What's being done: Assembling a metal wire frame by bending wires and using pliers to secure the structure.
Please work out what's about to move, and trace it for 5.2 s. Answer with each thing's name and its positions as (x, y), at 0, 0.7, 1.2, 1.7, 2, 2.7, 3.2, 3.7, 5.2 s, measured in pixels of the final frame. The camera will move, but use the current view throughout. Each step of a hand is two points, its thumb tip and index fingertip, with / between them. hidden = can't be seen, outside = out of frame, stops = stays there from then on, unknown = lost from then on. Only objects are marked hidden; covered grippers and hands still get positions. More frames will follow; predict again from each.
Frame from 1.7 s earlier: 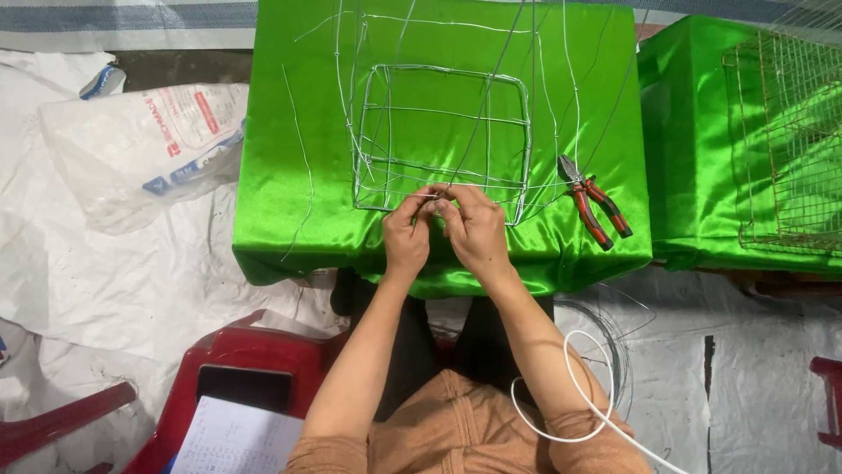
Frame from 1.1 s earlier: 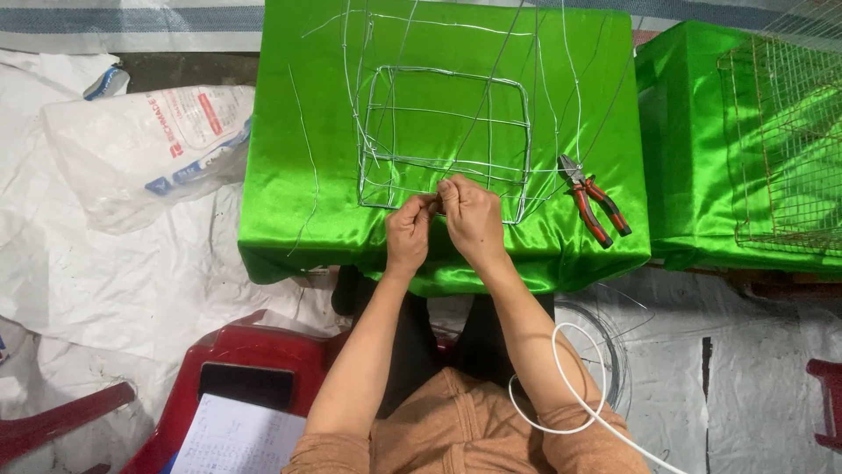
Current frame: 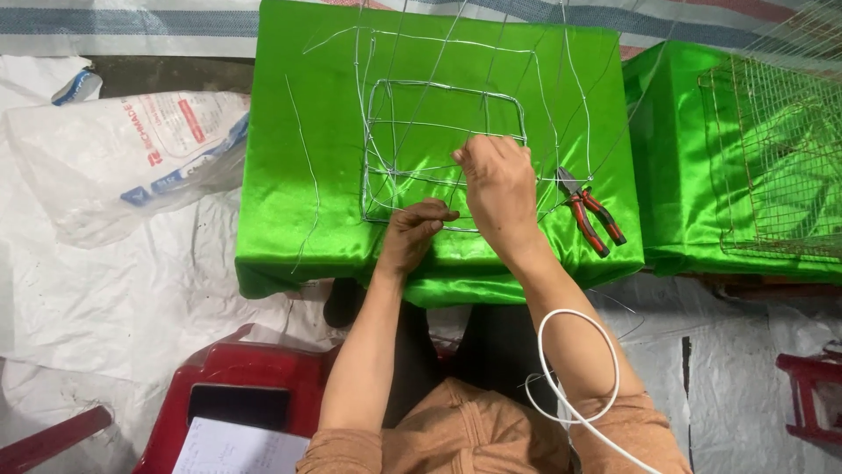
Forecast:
silver wire cage frame: (454, 132) (464, 132) (468, 125) (472, 151) (470, 158) (507, 142) (516, 112) (481, 81) (496, 66)
left hand: (446, 222)/(448, 214) (379, 244)/(374, 230) (444, 125)/(366, 57) (349, 67)/(331, 14) (348, 240)/(302, 212) (368, 159)/(357, 135) (497, 221)/(510, 209) outside outside/(560, 21)
right hand: (453, 153)/(468, 166) (602, 242)/(602, 228) (582, 197)/(564, 175) (482, 274)/(483, 240) (535, 249)/(535, 226) (611, 180)/(579, 177) (627, 72)/(615, 66) (571, 14)/(557, 8) (583, 206)/(600, 209)

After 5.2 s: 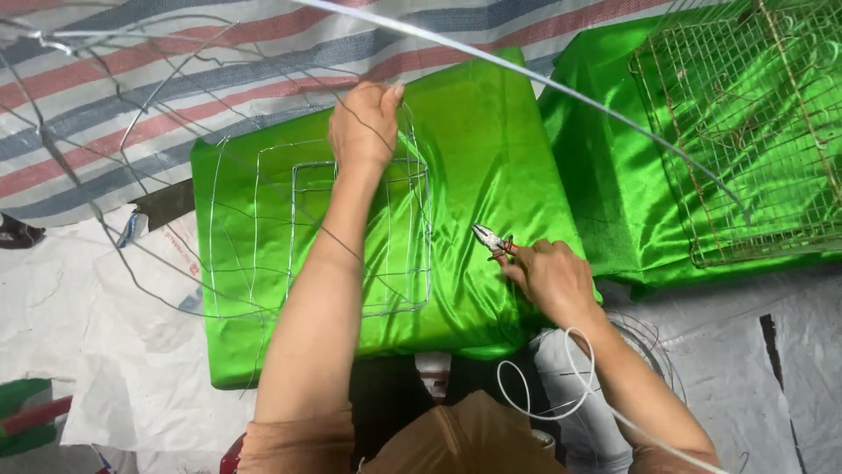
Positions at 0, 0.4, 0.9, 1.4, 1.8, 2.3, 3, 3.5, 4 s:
silver wire cage frame: (322, 204) (312, 207) (312, 204) (305, 202) (298, 205) (291, 224) (288, 218) stops
red and black pliers: (504, 249) (511, 249) (476, 156) (457, 134) (451, 196) (447, 234) (442, 228) (435, 228) (454, 254)
left hand: (403, 83)/(390, 121) (393, 109)/(387, 136) (391, 101)/(395, 127) (392, 99)/(397, 115) (402, 116)/(398, 137) (397, 172)/(400, 177) (396, 170)/(400, 176) (396, 169)/(396, 179) (404, 160)/(406, 166)
right hand: (499, 267)/(524, 261) (513, 272)/(530, 269) (492, 192)/(482, 164) (483, 159)/(473, 139) (470, 246)/(432, 220) (463, 276)/(425, 248) (463, 254)/(432, 243) (451, 256)/(438, 255) (464, 283)/(438, 262)

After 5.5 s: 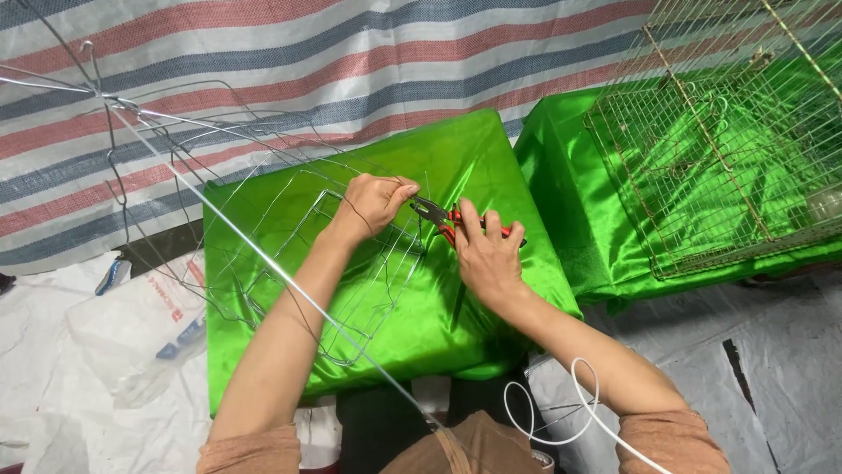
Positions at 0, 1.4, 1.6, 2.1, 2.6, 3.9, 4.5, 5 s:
red and black pliers: (449, 220) (446, 254) (447, 247) (451, 243) (444, 254) (449, 256) (436, 263) (429, 251)
left hand: (416, 187)/(417, 193) (418, 196)/(428, 185) (408, 202)/(428, 174) (409, 214)/(430, 174) (405, 207)/(429, 179) (411, 200)/(424, 185) (416, 196)/(418, 203) (417, 195)/(415, 203)
right hand: (471, 239)/(467, 237) (463, 293)/(428, 268) (460, 287)/(430, 261) (466, 282)/(444, 266) (460, 294)/(440, 285) (456, 302)/(437, 275) (450, 306)/(427, 280) (437, 293)/(428, 273)

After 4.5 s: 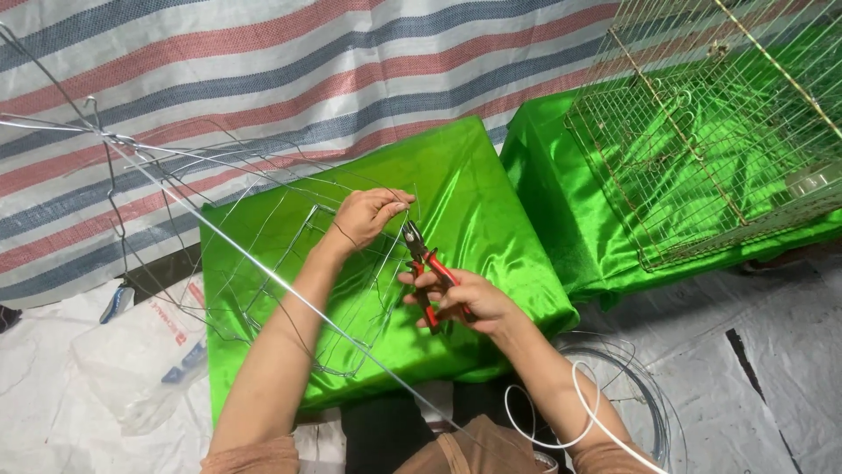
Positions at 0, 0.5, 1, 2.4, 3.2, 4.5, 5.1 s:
silver wire cage frame: (296, 244) (294, 242) (292, 245) (296, 252) (293, 253) (313, 251) (321, 289)
red and black pliers: (426, 267) (420, 256) (420, 254) (425, 256) (431, 255) (450, 283) (500, 285)
left hand: (404, 204)/(407, 210) (404, 202)/(404, 211) (407, 203)/(405, 212) (413, 208)/(414, 219) (409, 213)/(413, 215) (388, 217)/(400, 192) (223, 380)/(223, 355)
right hand: (443, 309)/(418, 285) (430, 297)/(419, 278) (422, 294)/(422, 281) (425, 292)/(405, 274) (449, 286)/(408, 261) (464, 310)/(438, 270) (499, 323)/(494, 270)

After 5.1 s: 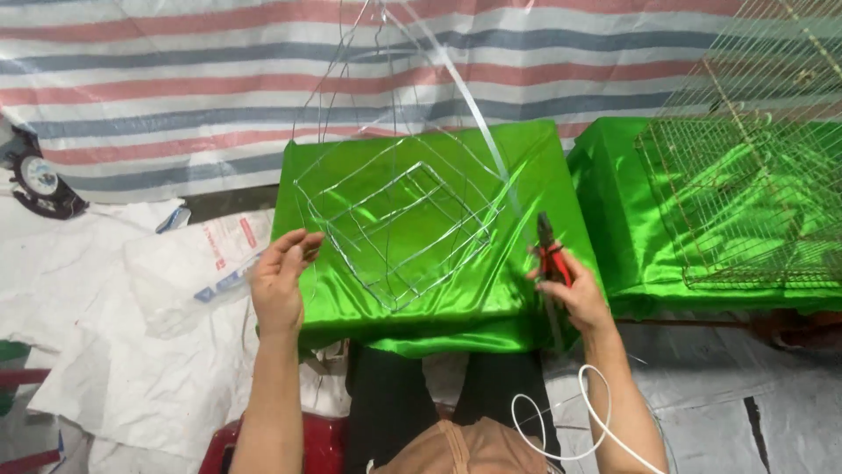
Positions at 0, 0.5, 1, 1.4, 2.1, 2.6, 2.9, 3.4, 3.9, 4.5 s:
silver wire cage frame: (395, 211) (395, 211) (387, 211) (402, 208) (407, 208) (407, 210) (408, 211) (411, 211) (408, 211) (413, 225)
red and black pliers: (551, 253) (529, 237) (543, 249) stops
left hand: (304, 255)/(309, 234) (300, 253)/(285, 238) (291, 202)/(298, 192) (343, 262)/(343, 245) (412, 297)/(409, 280) (427, 290)/(415, 278) (420, 293)/(417, 277) (422, 305)/(422, 285) (419, 299)/(421, 286) (445, 393)/(448, 380)
right hand: (540, 289)/(546, 242) (522, 256)/(535, 226) (469, 230)/(461, 215) (516, 183)/(501, 179) (419, 273)/(419, 264) (410, 265)/(412, 272) (410, 270)/(414, 273) (416, 279)/(418, 270) (414, 282)/(416, 260) (601, 352)/(599, 343)

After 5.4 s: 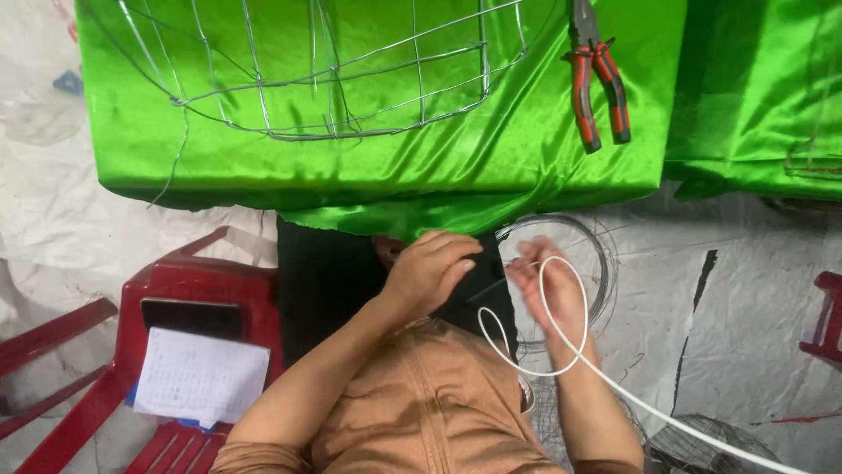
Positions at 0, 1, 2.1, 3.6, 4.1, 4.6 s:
long strand of silver wire: (507, 267) (461, 272) (447, 30) (452, 10) outside outside
left hand: (468, 262)/(478, 247) (296, 161)/(248, 187) unknown
right hand: (544, 253)/(538, 244) (488, 298)/(468, 297) (458, 181)/(448, 158) (459, 152)/(446, 173) (441, 136)/(441, 168) (458, 135)/(447, 146)

